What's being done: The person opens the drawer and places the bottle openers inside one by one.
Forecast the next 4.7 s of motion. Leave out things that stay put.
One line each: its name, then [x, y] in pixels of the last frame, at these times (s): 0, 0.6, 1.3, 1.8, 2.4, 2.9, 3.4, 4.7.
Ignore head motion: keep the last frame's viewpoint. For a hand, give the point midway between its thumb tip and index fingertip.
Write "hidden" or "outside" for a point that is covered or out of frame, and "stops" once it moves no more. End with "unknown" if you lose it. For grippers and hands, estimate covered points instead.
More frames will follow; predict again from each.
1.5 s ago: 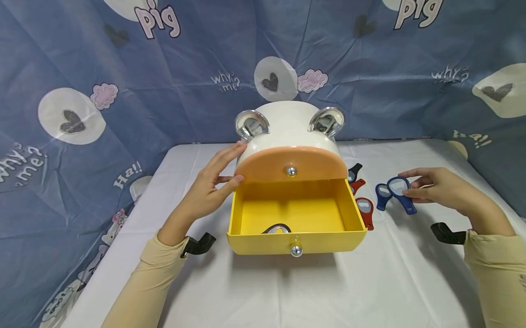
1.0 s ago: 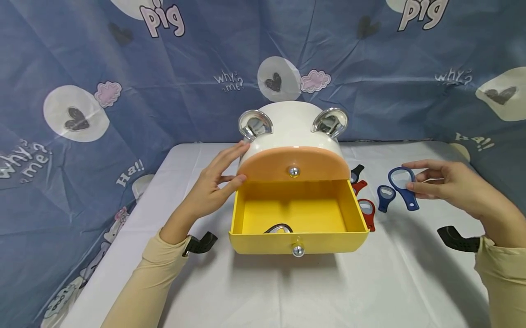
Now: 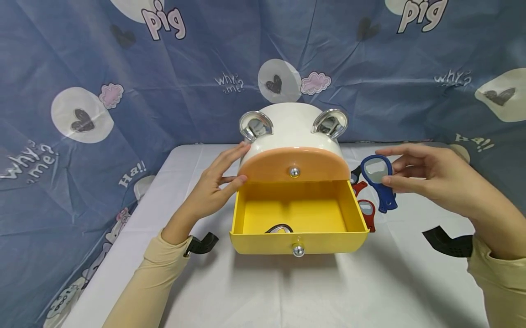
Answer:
blue bottle opener: [379, 179] [353, 182] [313, 196] [300, 201] [293, 204] [278, 210] [268, 217] [262, 226]
right hand: [373, 167] [347, 172] [306, 188] [293, 195] [283, 198] [268, 205] [253, 213] [252, 225]

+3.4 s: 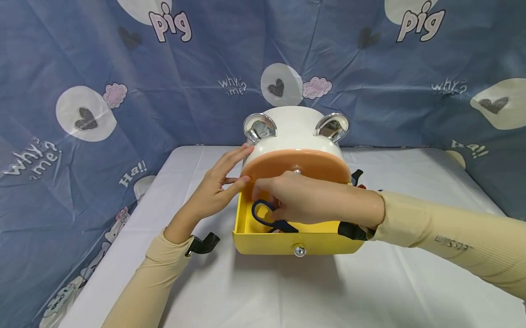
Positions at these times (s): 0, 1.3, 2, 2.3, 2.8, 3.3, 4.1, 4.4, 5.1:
blue bottle opener: [271, 217] [265, 226] stops
right hand: [256, 213] [255, 225] [258, 222] [260, 219] [266, 216] [275, 210] [286, 200] [293, 196] [312, 188]

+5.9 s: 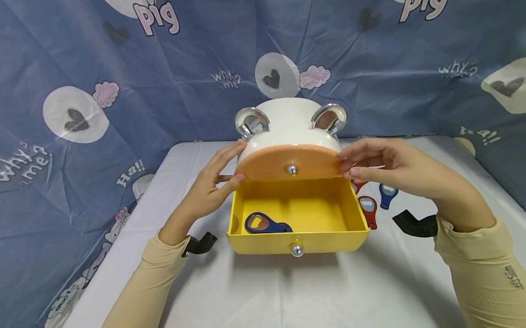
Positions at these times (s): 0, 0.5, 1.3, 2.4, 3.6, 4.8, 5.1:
right hand: [339, 169] [357, 159] [388, 148] [389, 159] [391, 178] [373, 186] [375, 187]

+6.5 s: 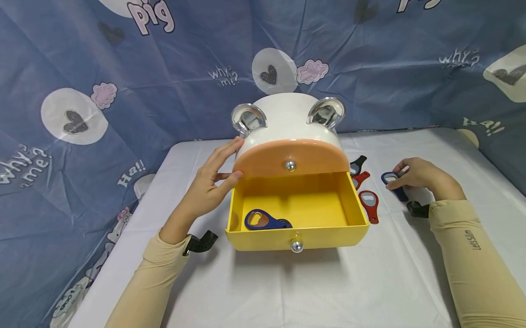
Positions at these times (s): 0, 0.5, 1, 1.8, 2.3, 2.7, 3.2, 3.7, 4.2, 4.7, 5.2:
blue bottle opener: [393, 184] [395, 183] [396, 183] [402, 172] [400, 162] [396, 157] [387, 155] [367, 164] [343, 173] [322, 185] [307, 199]
right hand: [389, 181] [390, 180] [393, 178] [397, 166] [397, 156] [392, 148] [384, 147] [366, 155] [341, 164] [315, 179] [294, 194]

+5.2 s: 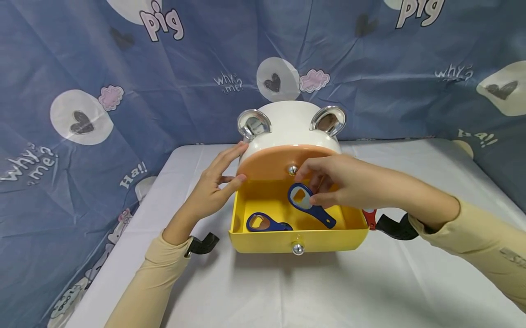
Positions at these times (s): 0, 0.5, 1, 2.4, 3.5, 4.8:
blue bottle opener: [308, 202] [301, 213] [294, 224] stops
right hand: [296, 195] [287, 208] [289, 213] [331, 173] [321, 172] [319, 192]

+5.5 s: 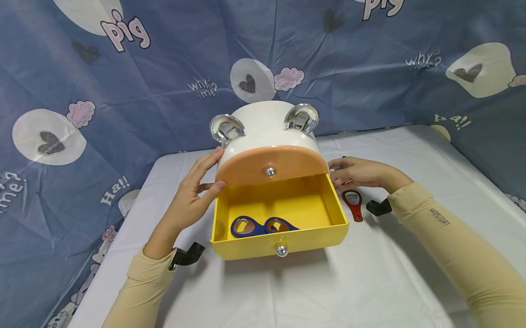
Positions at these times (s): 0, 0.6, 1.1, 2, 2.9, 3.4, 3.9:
right hand: [320, 175] [335, 174] [350, 183] [351, 199] [348, 201] [349, 200] [351, 197]

